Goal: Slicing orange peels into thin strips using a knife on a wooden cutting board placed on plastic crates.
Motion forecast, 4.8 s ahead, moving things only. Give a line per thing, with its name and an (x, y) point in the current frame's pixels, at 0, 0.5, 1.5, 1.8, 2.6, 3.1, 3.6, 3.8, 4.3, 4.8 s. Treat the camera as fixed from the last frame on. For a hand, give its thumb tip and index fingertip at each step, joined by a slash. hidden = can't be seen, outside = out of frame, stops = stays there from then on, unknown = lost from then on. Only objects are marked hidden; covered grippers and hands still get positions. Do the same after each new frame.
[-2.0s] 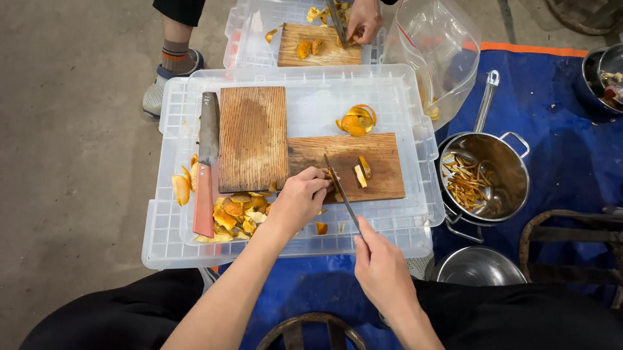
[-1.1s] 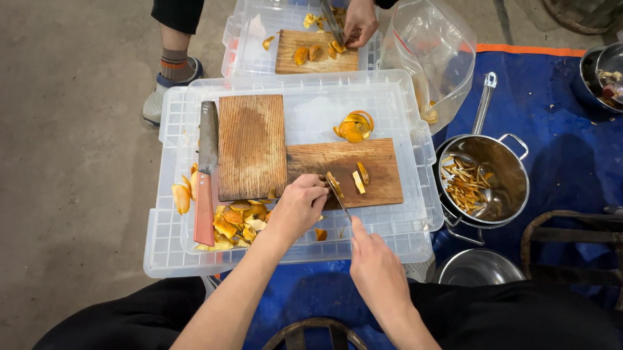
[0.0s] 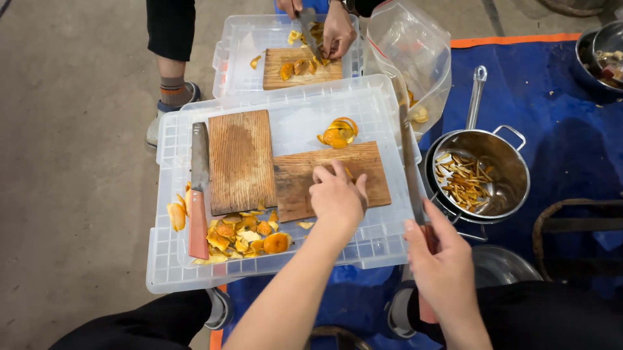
knife with red handle: (417, 202) (513, 203) (560, 205) (541, 209) (491, 212) (392, 227) (480, 245) (493, 256) (422, 207) (418, 199)
large curled orange peel: (338, 133) (338, 133) (321, 129) (338, 128) (338, 136) (331, 140) stops
rounded orange peel piece: hidden hidden hidden hidden hidden (305, 191) (302, 190) (305, 187) (307, 190) (315, 182)
left hand: (361, 175)/(327, 163) (350, 178)/(349, 166) (363, 125)/(357, 115) (334, 137)/(333, 122) (320, 132)/(322, 136) (295, 194)/(304, 190) (292, 206)/(299, 195) (297, 204)/(302, 192) (308, 203)/(308, 181) (307, 195)/(309, 181)
right hand: (408, 229)/(419, 201) (499, 226)/(504, 194) (547, 233)/(554, 200) (530, 233)/(533, 202) (483, 231)/(490, 200) (393, 254)/(393, 226) (509, 260)/(456, 227) (507, 265)/(493, 237) (418, 221)/(415, 196) (407, 229)/(413, 190)

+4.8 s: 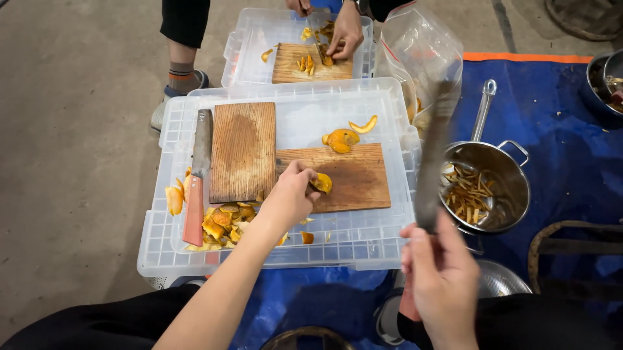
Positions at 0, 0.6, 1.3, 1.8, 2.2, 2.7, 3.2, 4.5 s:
knife with red handle: (426, 209) (355, 235) (345, 232) (347, 233) (341, 223) (345, 227) (342, 231) (341, 231)
left hand: (312, 195)/(315, 181) (314, 205)/(317, 202) (313, 202)/(319, 195) (315, 203)/(319, 201) (315, 203)/(318, 202) (320, 210)/(321, 199) (317, 209)/(319, 202) (313, 207)/(316, 200)
right hand: (412, 238)/(422, 199) (362, 262)/(360, 242) (350, 258)/(351, 239) (355, 262)/(354, 244) (344, 249)/(345, 230) (351, 251)/(351, 232) (350, 260)/(350, 241) (347, 253)/(346, 236)

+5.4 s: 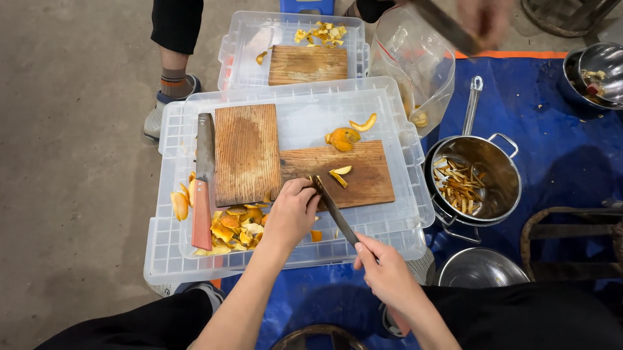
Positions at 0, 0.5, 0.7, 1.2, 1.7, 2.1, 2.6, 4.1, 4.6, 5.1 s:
knife with red handle: (350, 236) (414, 190) (390, 200) (396, 200) (420, 196) (418, 185) (420, 186) (446, 152) (456, 153) (446, 156)
large curled orange peel: (343, 138) (343, 138) (343, 138) (343, 138) (343, 138) (343, 138) (343, 138) (343, 138) (336, 134) (328, 123)
bunch of orange peel strips: (340, 175) (340, 175) (340, 175) (340, 175) (363, 173) (380, 172) (359, 171) hidden hidden hidden
left hand: (315, 197)/(316, 194) (309, 189)/(311, 181) (306, 194)/(302, 190) (303, 223)/(299, 214) (349, 179)/(347, 168) (343, 191)/(343, 180) (318, 180)/(322, 179) (455, 158)/(427, 143) (341, 142)/(328, 133) (336, 125)/(327, 134)
right hand: (359, 250)/(348, 235) (424, 211)/(416, 187) (401, 218)/(395, 203) (401, 215)/(396, 199) (420, 208)/(413, 187) (425, 208)/(416, 185) (424, 206)/(417, 183) (443, 178)/(439, 150) (457, 175)/(449, 151) (449, 176)/(441, 155)

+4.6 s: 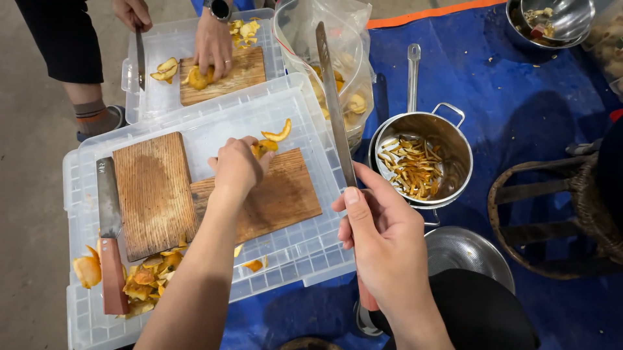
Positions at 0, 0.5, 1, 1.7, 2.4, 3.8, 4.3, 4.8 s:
knife with red handle: (348, 170) (341, 175) (338, 182) (296, 256) (292, 250) (307, 260) (307, 244) (300, 243)
large curled orange peel: (262, 148) (242, 142) (218, 159) stops
oblong orange peel piece: hidden (253, 158) (264, 156) (263, 202) (263, 202) (272, 195) (265, 206) (267, 203)
left hand: (270, 155)/(256, 147) (251, 143)/(247, 153) (269, 156)/(245, 146) (248, 221)/(245, 209) (250, 222)/(251, 215) (264, 194)/(264, 187) (259, 207)/(256, 209) (262, 206)/(259, 209)
right hand: (348, 200)/(345, 166) (342, 200)/(340, 172) (339, 206)/(337, 176) (303, 276)/(302, 256) (301, 275)/(301, 255) (307, 276)/(311, 254) (316, 265)/(314, 243) (308, 268)/(305, 245)

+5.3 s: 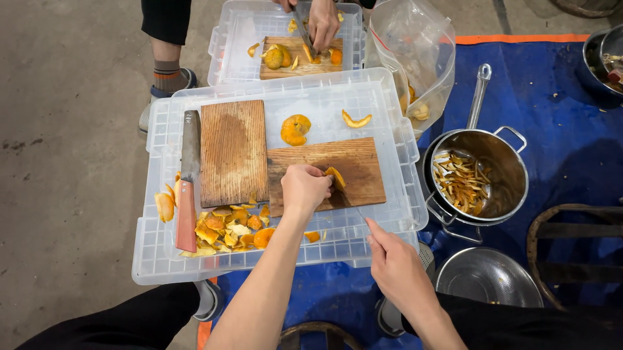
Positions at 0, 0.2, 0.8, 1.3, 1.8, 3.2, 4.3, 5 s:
knife with red handle: (364, 220) (357, 214) (365, 216) (365, 214) (360, 215) (359, 206) (410, 208) (333, 228)
narrow curved orange peel: (356, 122) (356, 122) (356, 122) (356, 122) (356, 122) (356, 122) (349, 120) (301, 181)
oblong orange peel piece: (335, 177) (336, 178) (336, 179) (335, 178) (333, 178) (331, 171) (348, 168) (348, 168)
left hand: (329, 179)/(325, 182) (326, 183)/(324, 183) (329, 180)/(327, 182) (328, 180)/(325, 187) (327, 181)/(324, 187) (319, 181)/(320, 183) (336, 119)/(338, 118) (285, 201)/(294, 190)
right hand: (372, 243)/(368, 224) (365, 236)/(362, 217) (371, 236)/(368, 219) (374, 236)/(370, 218) (368, 239)/(365, 222) (367, 231)/(366, 210) (411, 224)/(405, 202) (342, 250)/(338, 233)

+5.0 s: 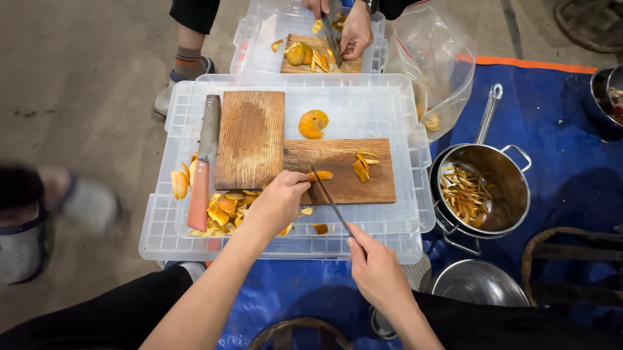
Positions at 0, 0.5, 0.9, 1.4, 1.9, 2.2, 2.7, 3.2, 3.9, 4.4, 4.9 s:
knife with red handle: (345, 224) (342, 224) (338, 218) (359, 234) (361, 225) (363, 226) (360, 221) (356, 219) (356, 221) (354, 220) (361, 219)
narrow curved orange peel: (317, 176) (317, 176) (318, 175) (328, 170) (326, 174) (328, 177) stops
left hand: (298, 194)/(309, 184) (298, 196)/(309, 185) (290, 198)/(303, 185) (314, 182)/(326, 175) (324, 178)/(325, 177) (323, 188)/(320, 170) (324, 184)/(318, 180) (323, 185)/(322, 185) stops
right hand: (353, 245)/(349, 230) (349, 245)/(347, 230) (346, 240)/(344, 221) (365, 254)/(363, 239) (367, 242)/(362, 226) (369, 245)/(363, 228) (368, 242)/(365, 227) (366, 243)/(362, 226) (366, 246)/(361, 228) (362, 238)/(355, 222) (370, 244)/(366, 227)

